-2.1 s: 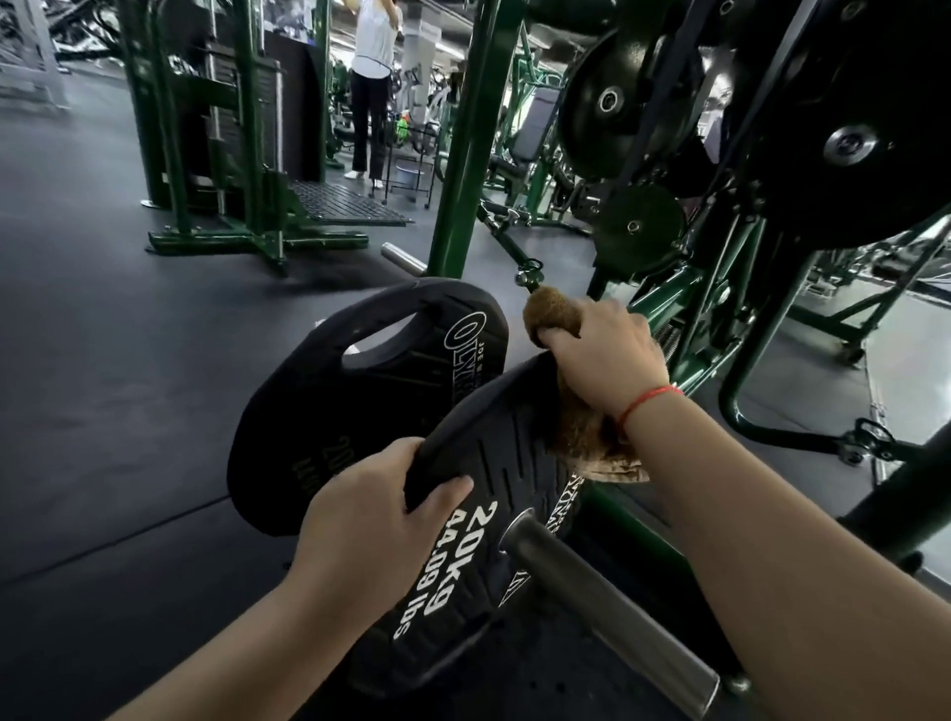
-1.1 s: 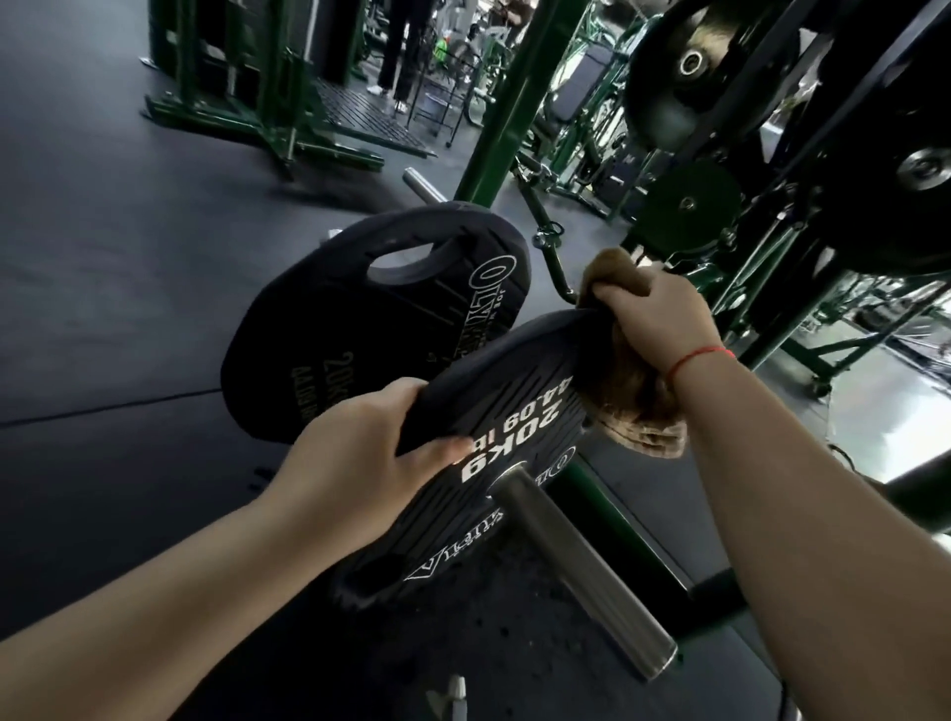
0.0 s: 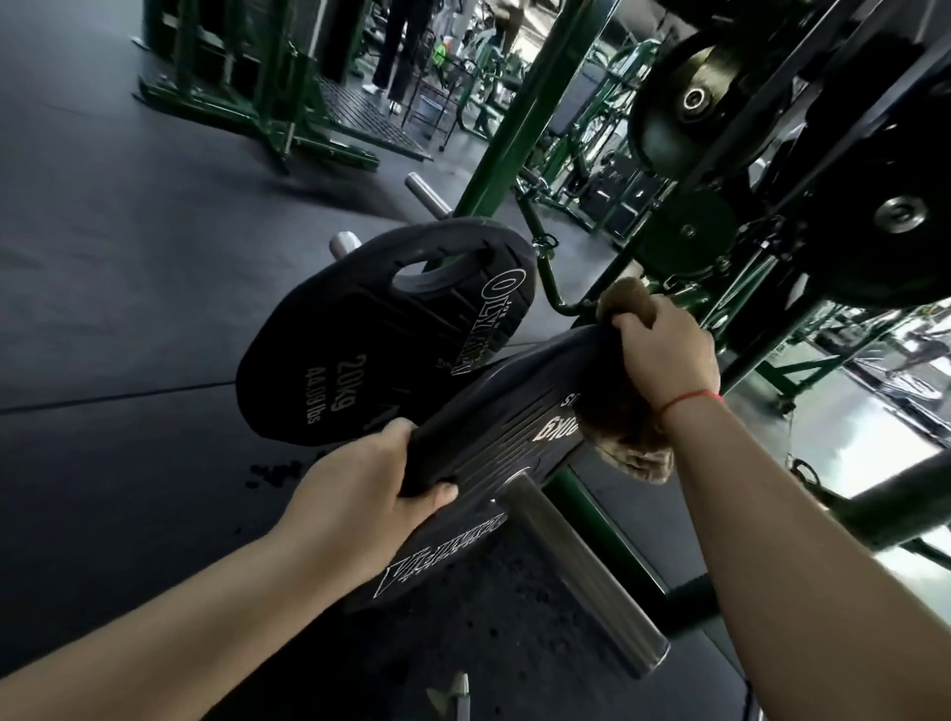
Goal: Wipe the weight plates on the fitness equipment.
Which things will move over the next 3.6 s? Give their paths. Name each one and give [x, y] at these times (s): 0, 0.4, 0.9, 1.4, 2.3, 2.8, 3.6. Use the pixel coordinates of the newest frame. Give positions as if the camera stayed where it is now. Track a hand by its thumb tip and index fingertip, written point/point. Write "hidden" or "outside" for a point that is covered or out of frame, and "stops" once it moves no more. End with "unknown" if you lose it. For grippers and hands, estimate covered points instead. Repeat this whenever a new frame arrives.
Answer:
brown cleaning cloth: [621, 394] [543, 478] [520, 475] [425, 552] [392, 604] [440, 583] [322, 667]
black 20 kg weight plate: [487, 464] [499, 455] [524, 451] [517, 456] [506, 457] [505, 444] [504, 465]
left hand: [457, 474]/[428, 446] [470, 473]/[433, 434] [467, 439]/[436, 462] [436, 462]/[435, 418] [441, 456]/[433, 430] [427, 462]/[425, 442] [390, 471]/[406, 441]
right hand: [620, 313]/[627, 310] [592, 405]/[600, 396] [500, 480]/[544, 443] [449, 548]/[496, 511] [449, 560]/[433, 559] [486, 537]/[496, 523] [398, 581]/[328, 606]

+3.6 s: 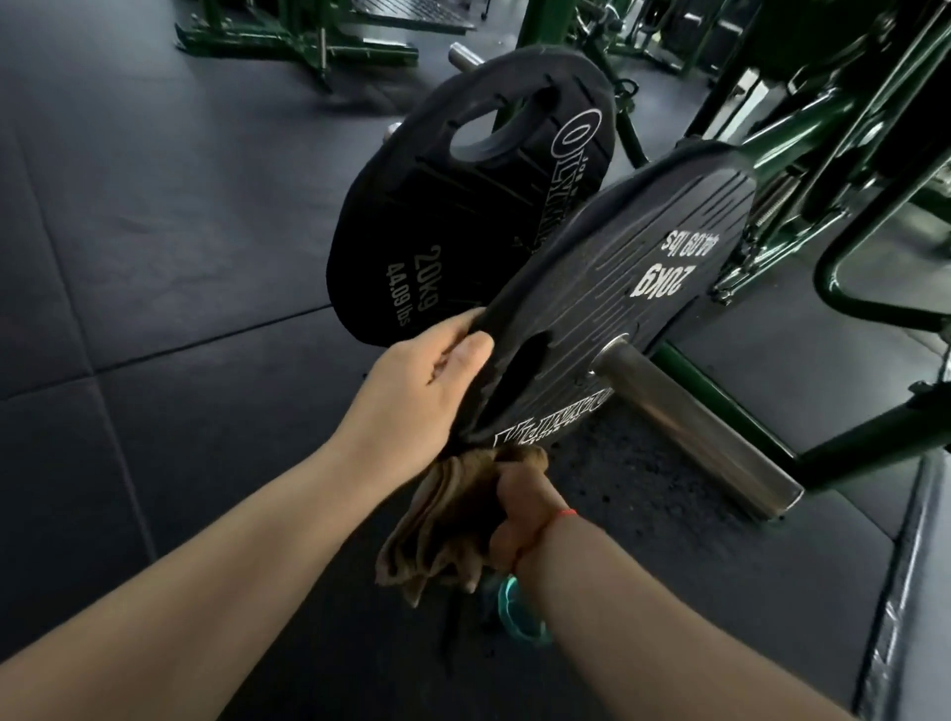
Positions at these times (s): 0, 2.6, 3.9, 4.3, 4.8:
brown cleaning cloth: [453, 520] [645, 178] [641, 131] [635, 127] [680, 114]
teal spray bottle: [520, 610] [421, 288] outside [557, 50] [472, 142]
black 20 kg weight plate: [597, 315] [599, 309] [678, 150] [668, 136] [632, 136]
left hand: [480, 334]/[491, 308] [494, 253]/[493, 262] outside [570, 88]/outside [515, 135]/[550, 120]
right hand: [507, 451]/[449, 474] [601, 85]/[622, 117] [622, 79]/[633, 126] [628, 82]/[637, 127] [696, 67]/[697, 111]

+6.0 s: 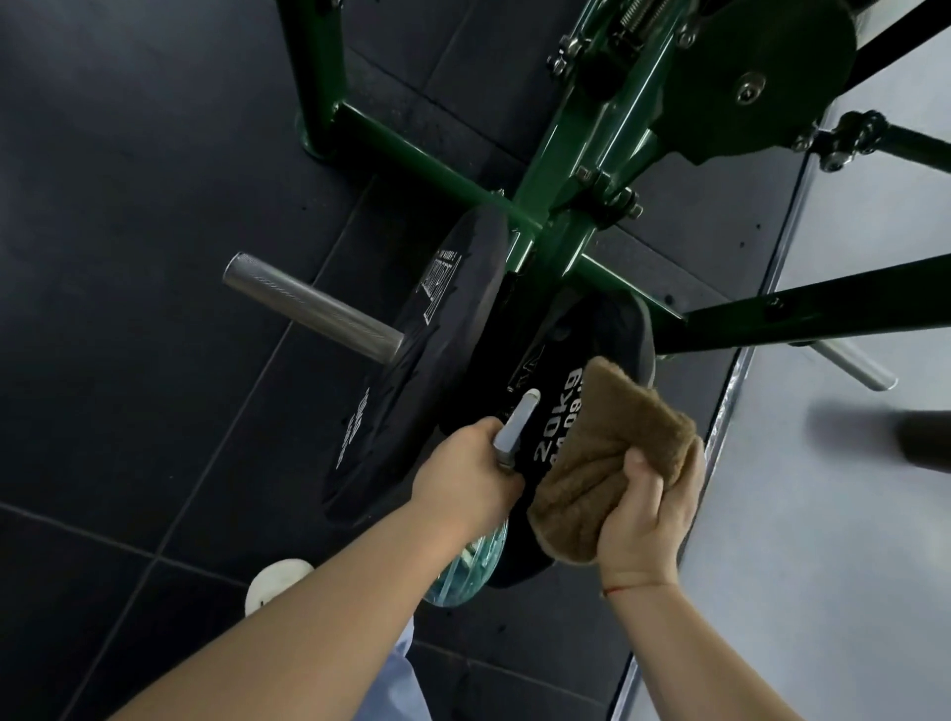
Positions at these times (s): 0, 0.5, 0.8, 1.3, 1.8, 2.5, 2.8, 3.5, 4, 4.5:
brown cleaning cloth: [606, 458] [655, 381] [613, 373] [584, 483] [613, 482] [578, 482] [514, 591] [422, 660] [394, 634] [400, 621]
teal spray bottle: [475, 538] [493, 556] [490, 559] [460, 578] [397, 630] [427, 591] [414, 606] [402, 617] [390, 575] [385, 560]
black 20 kg weight plate: [568, 424] [564, 437] [556, 437] [568, 413] [560, 418] [562, 408] [560, 417] [558, 400] stops
left hand: [514, 473]/[514, 456] [521, 488]/[524, 472] [528, 487]/[526, 465] [503, 508]/[503, 486] [471, 556]/[460, 533] [506, 521]/[498, 493] [477, 524]/[472, 514] [423, 609]/[434, 576] [401, 574]/[407, 509] [377, 562]/[384, 521]
right hand: [640, 453]/[642, 431] [700, 339]/[690, 333] [631, 327]/[658, 290] [608, 482]/[645, 453] [636, 483]/[692, 461] [585, 473]/[650, 457] [523, 583]/[584, 563] [452, 639]/[498, 628] [413, 615]/[452, 605] [401, 624]/[447, 599]

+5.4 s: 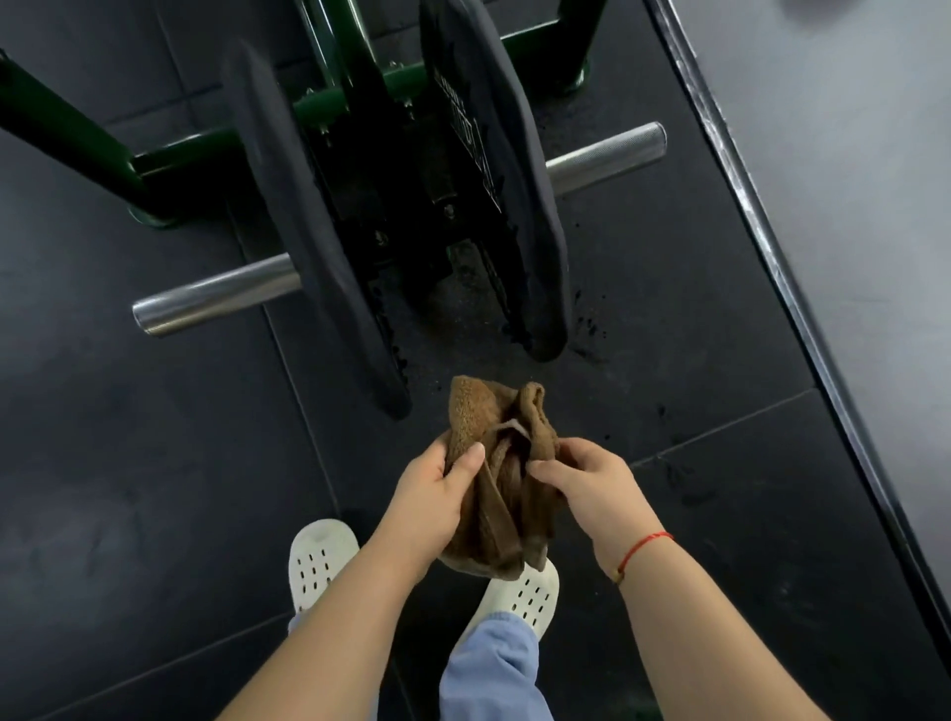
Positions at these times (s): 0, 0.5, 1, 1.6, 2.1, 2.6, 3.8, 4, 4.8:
brown cleaning cloth: [501, 476] [468, 474] [470, 387] [446, 162] [463, 193] [466, 187] [458, 172] [483, 250] [450, 148]
black 20 kg weight plate: [498, 178] [498, 178] [498, 178] [518, 194] [506, 170] [498, 172] [513, 180] [517, 186] [537, 183]
left hand: [479, 440]/[485, 434] [440, 413]/[467, 437] [465, 366]/[452, 353] [474, 193]/[435, 155] [473, 218]/[452, 179] [507, 203]/[452, 149] [478, 186]/[435, 136] [496, 257]/[460, 212] [457, 158]/[411, 118]
right hand: [526, 459]/[529, 448] [494, 469]/[482, 417] [556, 372]/[554, 332] [545, 218]/[558, 173] [556, 254]/[572, 206] [564, 146]/[545, 134] [563, 187]/[528, 180] [527, 87]/[502, 111] [549, 254]/[542, 217]

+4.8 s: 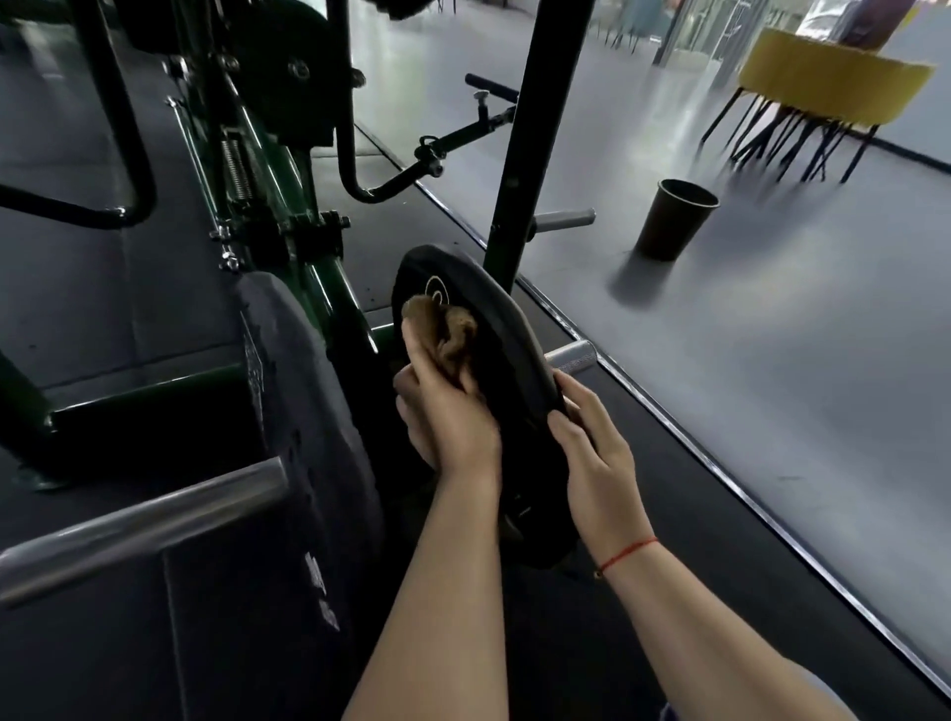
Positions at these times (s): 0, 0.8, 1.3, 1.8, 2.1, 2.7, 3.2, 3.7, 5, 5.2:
brown cleaning cloth: [443, 339] [475, 369] [441, 336] [481, 386] [497, 441] [477, 330] [434, 371] [463, 322] [464, 291] [435, 336]
left hand: [452, 343]/[406, 321] [501, 373]/[444, 342] [464, 340]/[449, 339] [502, 396]/[478, 378] [472, 413]/[454, 403] [481, 311]/[445, 300] [449, 374]/[421, 373] [481, 325]/[454, 318] [473, 288]/[423, 277] [447, 339]/[408, 329]
right hand: [553, 413]/[539, 381] [547, 319]/[512, 352] [549, 338]/[516, 345] [552, 342]/[523, 384] [489, 272]/[482, 308] [530, 359]/[514, 350] [515, 279]/[495, 311] [520, 308]/[504, 334] [536, 378]/[541, 391] [570, 397]/[570, 431]

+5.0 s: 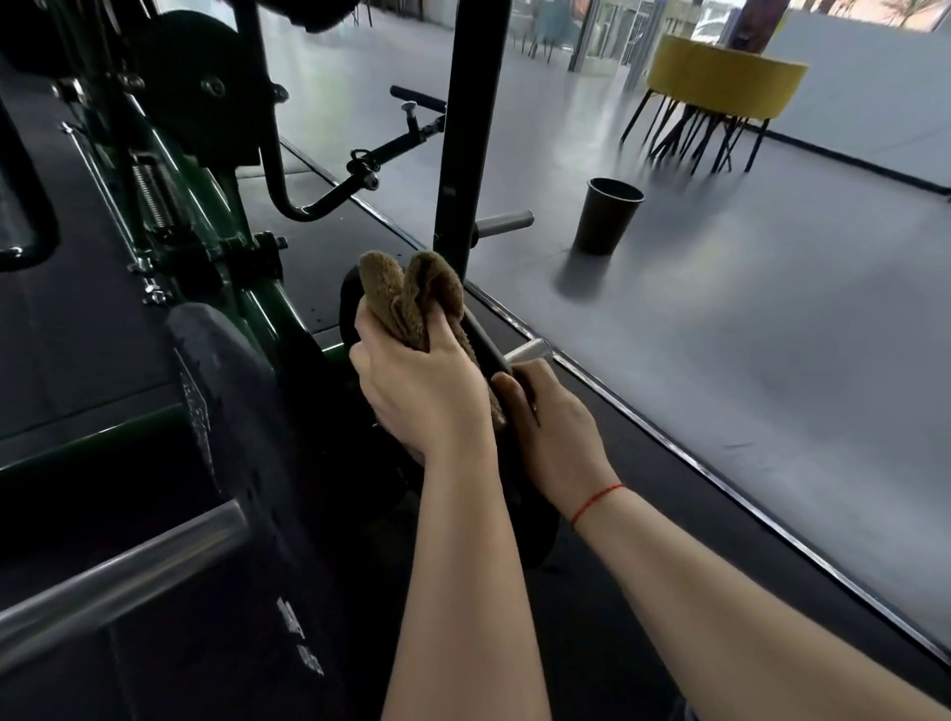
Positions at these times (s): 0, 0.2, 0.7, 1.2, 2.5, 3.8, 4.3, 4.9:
brown cleaning cloth: [416, 302] [391, 351] [396, 385] [403, 322] [370, 319] [393, 339] [378, 368] [431, 433]
left hand: [426, 299]/[373, 292] [404, 352]/[362, 346] [406, 375]/[393, 382] [412, 321]/[365, 316] [392, 319]/[356, 319] [414, 342]/[390, 336] [393, 370]/[358, 367] [444, 456]/[406, 423]
right hand: [498, 381]/[505, 394] [533, 396]/[537, 429] [435, 291]/[445, 281] [475, 345]/[473, 314] [473, 325]/[470, 313] [433, 296]/[442, 275] [488, 375]/[491, 333] [429, 272]/[443, 259]

